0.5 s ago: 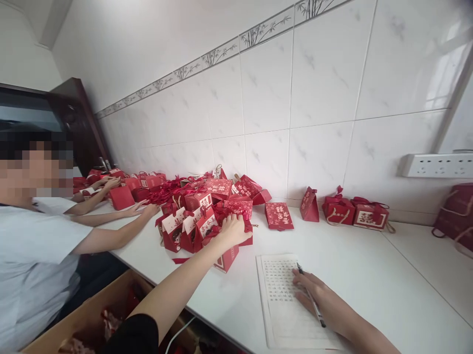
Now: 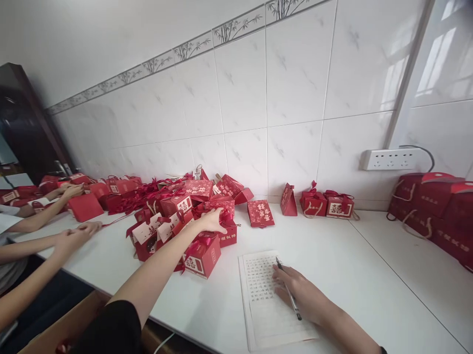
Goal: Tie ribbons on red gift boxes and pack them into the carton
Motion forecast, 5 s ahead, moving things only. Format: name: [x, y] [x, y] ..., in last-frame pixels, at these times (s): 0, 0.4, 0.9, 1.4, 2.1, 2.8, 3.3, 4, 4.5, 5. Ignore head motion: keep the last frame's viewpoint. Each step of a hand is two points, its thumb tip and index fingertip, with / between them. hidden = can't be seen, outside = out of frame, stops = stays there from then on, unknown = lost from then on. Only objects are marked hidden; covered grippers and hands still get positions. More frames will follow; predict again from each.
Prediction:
small red gift box with ribbon bow: [226, 233] [275, 215] [301, 244] [301, 251] [297, 247] stops
clear pen with black grip: [288, 288] [313, 255] [329, 243] [325, 246] [330, 251] [332, 249] [317, 274] stops
left hand: [226, 233]/[224, 209] [278, 228]/[266, 198] [299, 244]/[286, 224] [288, 238]/[287, 231] [287, 235]/[285, 240] [288, 236]/[281, 231] [296, 246]/[286, 229] [293, 241]/[292, 240] stops
right hand: [279, 285]/[269, 276] [292, 251]/[299, 243] [310, 236]/[321, 238] [308, 237]/[314, 238] [310, 239]/[315, 240] [310, 237]/[316, 239] [321, 250]/[315, 244] [288, 269]/[291, 283] [275, 269]/[280, 289] [310, 272]/[319, 285]

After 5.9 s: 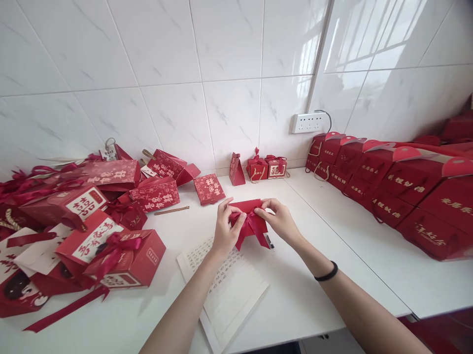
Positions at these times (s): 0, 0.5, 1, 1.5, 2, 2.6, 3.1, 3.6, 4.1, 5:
left hand: [242, 212]/[241, 216] [235, 208]/[234, 217] [231, 206]/[234, 216] [229, 204]/[233, 213] [232, 206]/[232, 216] [243, 213]/[242, 212] [243, 213]/[244, 215] [244, 213]/[244, 214] [235, 207]/[231, 207] [234, 206]/[232, 214]
right hand: [254, 207]/[262, 213] [256, 207]/[260, 208] [259, 206]/[262, 206] [262, 202]/[269, 206] [241, 232]/[237, 234] [241, 236]/[239, 242] [240, 240]/[240, 247] [260, 232]/[274, 242] [253, 239]/[256, 193] [253, 232]/[261, 188]

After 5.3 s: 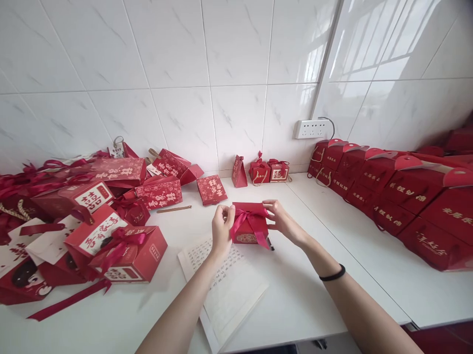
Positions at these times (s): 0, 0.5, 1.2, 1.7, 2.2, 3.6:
small red gift box with ribbon bow: [250, 222] [250, 221] [253, 221] [251, 225] [246, 226] [255, 213]
left hand: [234, 204]/[232, 217] [235, 206]/[229, 220] [238, 210]/[232, 222] [237, 208]/[234, 221] [228, 207]/[229, 216] [251, 224]/[238, 206]
right hand: [266, 209]/[259, 206] [262, 206]/[268, 217] [258, 216]/[263, 202] [248, 229]/[247, 229] [246, 238]/[243, 241] [260, 230]/[270, 189]

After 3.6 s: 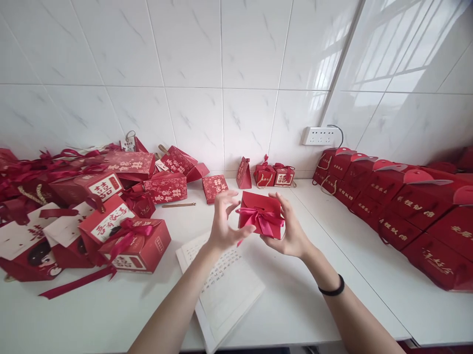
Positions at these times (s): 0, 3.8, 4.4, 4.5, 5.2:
clear pen with black grip: hidden [259, 234] [255, 248] stops
left hand: [256, 226]/[244, 207] [179, 273]/[172, 276] [227, 268]/[219, 259] [230, 264]/[220, 256] [229, 261]/[221, 258]
right hand: [263, 233]/[276, 193] [245, 235]/[254, 237] [227, 261]/[240, 267] [229, 260]/[242, 267] [234, 262]/[245, 268]

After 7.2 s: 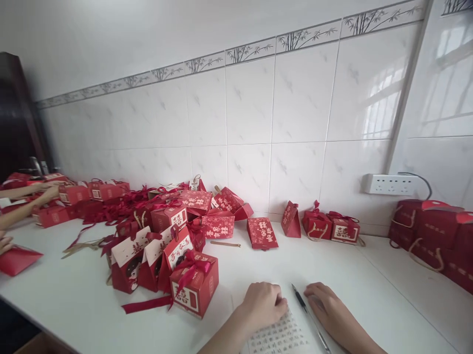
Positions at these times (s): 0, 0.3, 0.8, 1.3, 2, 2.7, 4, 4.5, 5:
clear pen with black grip: [310, 319] [310, 319] [301, 317] [308, 313] [321, 333] stops
red gift box with bow and gold cord handle: [317, 224] [317, 224] [317, 224] [317, 224] [316, 219] [315, 221] [293, 267] [302, 268] [292, 274]
left hand: [284, 301]/[280, 308] [283, 293]/[279, 302] [280, 284]/[277, 296] [289, 286]/[280, 297] [292, 291]/[289, 306] [291, 292]/[288, 306] [268, 247]/[267, 258] [287, 276]/[281, 258] [284, 268]/[274, 249]
right hand: [311, 296]/[303, 299] [309, 297]/[304, 300] [300, 309]/[289, 298] [306, 304]/[298, 294] [315, 226]/[327, 221] [311, 223]/[328, 217] [307, 298]/[313, 259] [317, 298]/[318, 255] [314, 306]/[308, 258]

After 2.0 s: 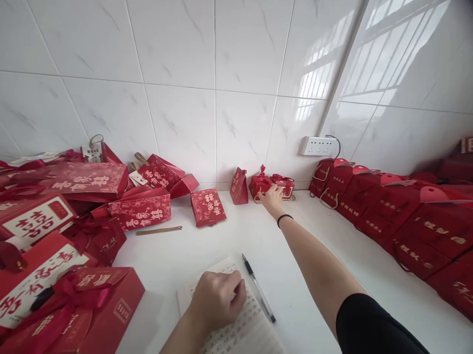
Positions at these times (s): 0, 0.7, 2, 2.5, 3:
red gift box with bow and gold cord handle: [261, 186] [260, 188] [238, 256] [249, 251] [238, 261]
left hand: [238, 280]/[234, 301] [237, 281]/[233, 300] [207, 241]/[207, 253] [231, 270]/[225, 246] [229, 258]/[217, 235]
right hand: [260, 193]/[270, 187] [256, 191]/[271, 183] [254, 283]/[261, 244] [262, 277]/[266, 233] [260, 289]/[255, 240]

